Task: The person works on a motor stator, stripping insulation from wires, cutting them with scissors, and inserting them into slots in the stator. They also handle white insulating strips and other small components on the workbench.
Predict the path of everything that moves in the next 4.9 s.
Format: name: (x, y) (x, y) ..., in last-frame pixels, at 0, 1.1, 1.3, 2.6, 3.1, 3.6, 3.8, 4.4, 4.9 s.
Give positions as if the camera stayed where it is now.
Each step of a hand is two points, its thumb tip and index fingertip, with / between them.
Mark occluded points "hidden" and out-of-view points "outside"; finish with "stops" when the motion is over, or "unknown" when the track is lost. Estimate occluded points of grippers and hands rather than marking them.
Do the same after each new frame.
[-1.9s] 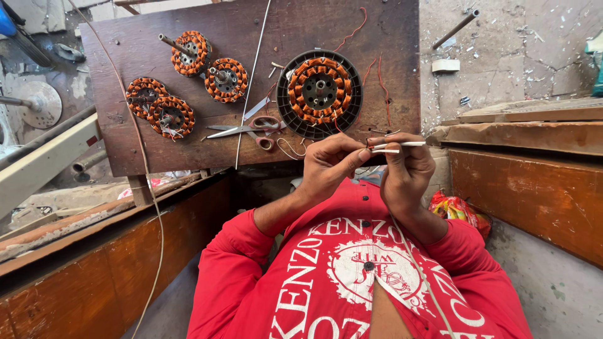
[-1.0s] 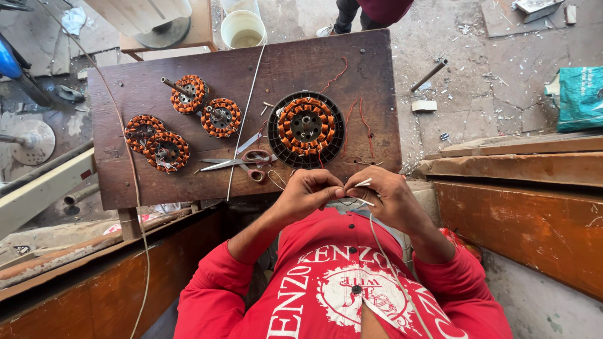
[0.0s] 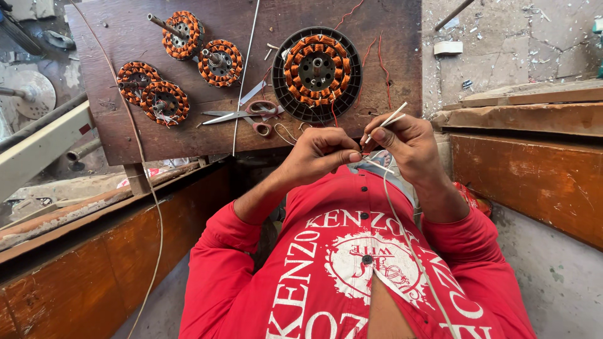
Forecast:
short white insulating sleeve: (380, 166) (379, 162) (380, 138) (376, 143) (372, 156) (379, 149) (377, 156) (387, 133) (395, 144)
short white insulating sleeve: (386, 122) (378, 132) (380, 122) (375, 118) (365, 112) (371, 118) (362, 118) (382, 122) (382, 137)
short white insulating sleeve: (393, 121) (386, 132) (432, 114) (395, 129) (386, 130) (384, 129) (377, 132) (388, 130) (386, 141)
left hand: (357, 156)/(357, 157) (357, 142)/(358, 138) (353, 138)/(356, 136) (353, 139)/(356, 134) (351, 139)/(353, 136) (354, 144)/(356, 138) (355, 145)/(357, 138) (360, 151)/(354, 120) (358, 150)/(358, 144)
right hand: (379, 132)/(371, 129) (370, 137)/(364, 133) (409, 119)/(396, 115) (376, 134)/(373, 125) (366, 139)/(363, 130) (378, 137)/(370, 129) (374, 140)/(367, 131) (370, 142)/(366, 128) (368, 145)/(367, 136)

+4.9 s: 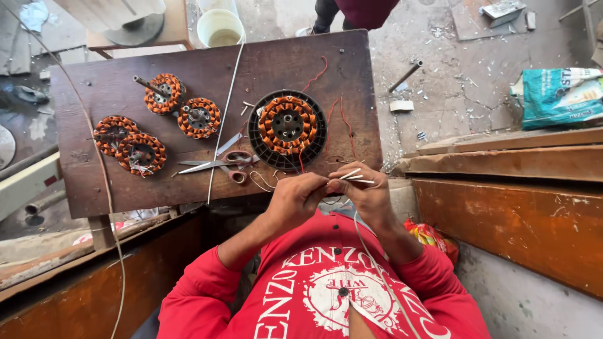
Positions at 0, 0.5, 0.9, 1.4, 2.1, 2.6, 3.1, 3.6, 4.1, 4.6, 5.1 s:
short white insulating sleeve: (361, 181) (361, 173) (337, 165) (339, 170) (345, 166) (337, 153) (310, 174) (296, 167) (297, 167) (303, 164) (296, 165)
short white insulating sleeve: (349, 175) (346, 167) (337, 162) (339, 168) (344, 163) (335, 151) (317, 173) (305, 165) (306, 163) (312, 157) (306, 158)
short white insulating sleeve: (352, 178) (350, 170) (354, 168) (353, 166) (355, 167) (346, 155) (318, 174) (306, 170) hidden hidden hidden
thin red lead wire: (301, 163) (300, 156) (297, 158) (303, 159) (304, 153) (306, 147) (300, 151) (318, 189) hidden hidden hidden
left hand: (329, 187)/(328, 181) (327, 186)/(326, 182) (324, 188)/(324, 184) (325, 190)/(323, 185) (323, 183)/(323, 174) (322, 171)/(320, 157) (332, 213)/(342, 196) (334, 222)/(343, 208) (336, 233)/(340, 222) (314, 178)/(325, 174) (309, 174)/(319, 178)
right hand: (337, 182)/(336, 174) (341, 177)/(337, 169) (342, 171)/(340, 171) (338, 178)/(333, 173) (331, 175)/(330, 169) (325, 165)/(325, 160) (306, 177)/(306, 163) (318, 161)/(321, 146) (309, 174)/(313, 168) (322, 191)/(329, 159) (320, 192)/(324, 165)

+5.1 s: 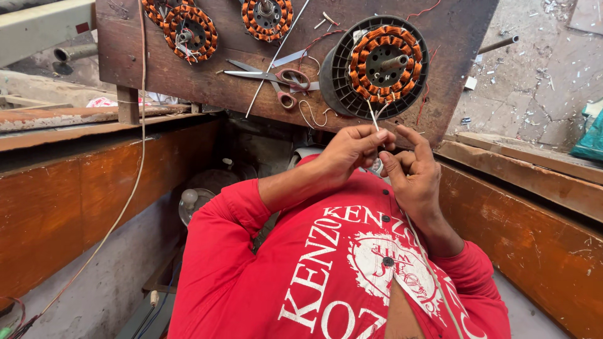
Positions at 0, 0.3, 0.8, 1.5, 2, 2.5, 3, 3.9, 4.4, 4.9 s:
short white insulating sleeve: (373, 117) (370, 113) (370, 113) (371, 116) (362, 106) (361, 113) (361, 113) (379, 100) (378, 110) (378, 110)
short white insulating sleeve: (381, 112) (377, 117) (379, 118) (378, 116) (378, 115) (383, 129) (384, 111) (414, 107) stops
short white insulating sleeve: hidden (384, 108) (384, 108) (385, 107) (400, 107) (389, 110) (389, 110) (400, 96) (428, 115) (421, 128)
left hand: (380, 132)/(385, 140) (379, 127)/(373, 138) (369, 133)/(383, 138) (379, 156)/(385, 138) (364, 137)/(361, 117) (380, 148)/(387, 142) (383, 128)/(388, 136) (358, 120)/(362, 110) (363, 107)/(363, 92) (398, 145)/(398, 124)
right hand: (383, 156)/(400, 128) (381, 156)/(392, 129) (372, 158)/(392, 125) (383, 116)/(405, 104) (404, 113)/(413, 111) (382, 159)/(384, 159) (383, 164)/(384, 168) (394, 113)/(401, 106) (436, 110)/(420, 112) (414, 130)/(415, 124)

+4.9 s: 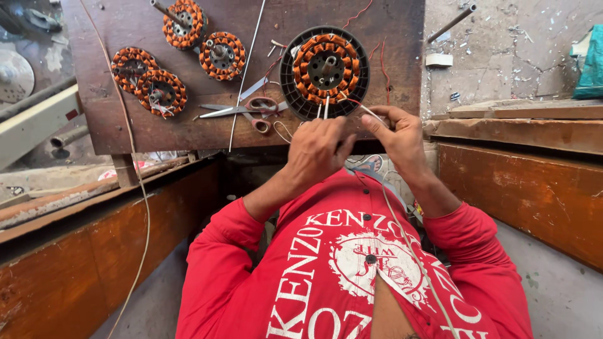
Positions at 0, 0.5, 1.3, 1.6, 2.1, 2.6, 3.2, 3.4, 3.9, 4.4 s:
short white insulating sleeve: (374, 116) (370, 108) (361, 110) (365, 110) (357, 109) (354, 105) (363, 107) (365, 97) (355, 96) (369, 97)
thin red lead wire: (353, 102) (349, 100) hidden hidden hidden hidden hidden (384, 104) (384, 99) (392, 103)
left hand: (354, 139)/(346, 120) (339, 109)/(341, 90) (338, 109)/(344, 98) (341, 111)/(346, 101) (342, 112)/(345, 102) (342, 111)/(346, 99) (338, 103)/(345, 93) (338, 101)/(344, 91) (343, 103)/(340, 67) (325, 97)/(347, 79)
right hand: (369, 120)/(370, 114) (377, 116)/(378, 109) (358, 114)/(361, 104) (359, 109)/(360, 101) (354, 115)/(354, 105) (350, 111)/(351, 103) (376, 117)/(373, 107) (401, 113)/(394, 110) (403, 106)/(396, 105) (407, 108)/(398, 109)

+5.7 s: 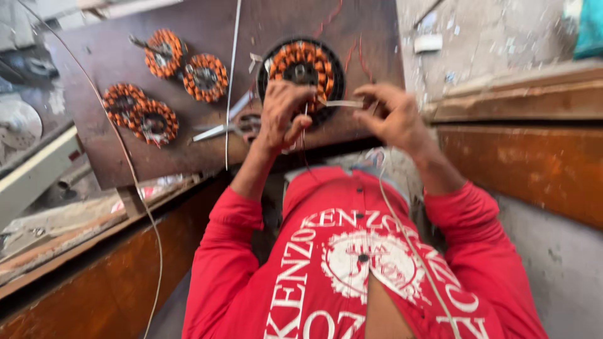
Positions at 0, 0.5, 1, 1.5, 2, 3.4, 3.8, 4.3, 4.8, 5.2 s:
short white insulating sleeve: (344, 104) (333, 103) (334, 104) (341, 109) (343, 105) (340, 106) (341, 107) (331, 102) (334, 108) (341, 109)
left hand: (315, 113)/(315, 83) (322, 109)/(324, 98) (325, 109)/(325, 97) (325, 107)/(326, 97) (325, 107)/(324, 97) (321, 109)/(321, 102) stops
right hand: (358, 112)/(358, 91) (335, 107)/(335, 99) (333, 107)/(335, 98) (335, 103)/(337, 98) (336, 106)/(341, 101) (336, 110)/(337, 101) (332, 107)/(334, 97) (329, 105)/(327, 99) (336, 112)/(335, 104) (336, 114)/(336, 103)

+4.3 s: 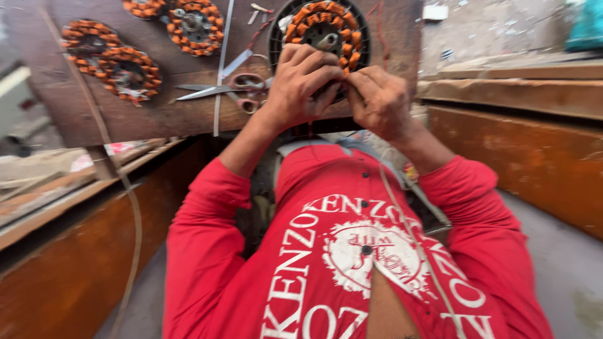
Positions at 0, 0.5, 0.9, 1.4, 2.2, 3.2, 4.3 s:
short white insulating sleeve: (347, 81) (348, 89) (356, 91) (348, 89) (359, 91) (353, 90) (358, 79)
long white sleeving tube: (222, 55) (222, 55) (222, 55) (222, 55) (222, 55) (222, 55) outside
thin red lead wire: (373, 96) (373, 96) (373, 96) (374, 97) (375, 97) (383, 140) hidden
left hand: (336, 88)/(341, 77) (335, 92)/(338, 81) (337, 91)/(339, 79) (337, 92)/(340, 83) (337, 92)/(338, 84) (339, 90)/(342, 83) (233, 101)/(228, 109)
right hand: (346, 85)/(346, 78) (353, 94)/(354, 84) (352, 95)/(354, 82) (349, 89)/(351, 82) (349, 97)/(353, 85) (364, 95)/(364, 95) (436, 82)/(432, 78)

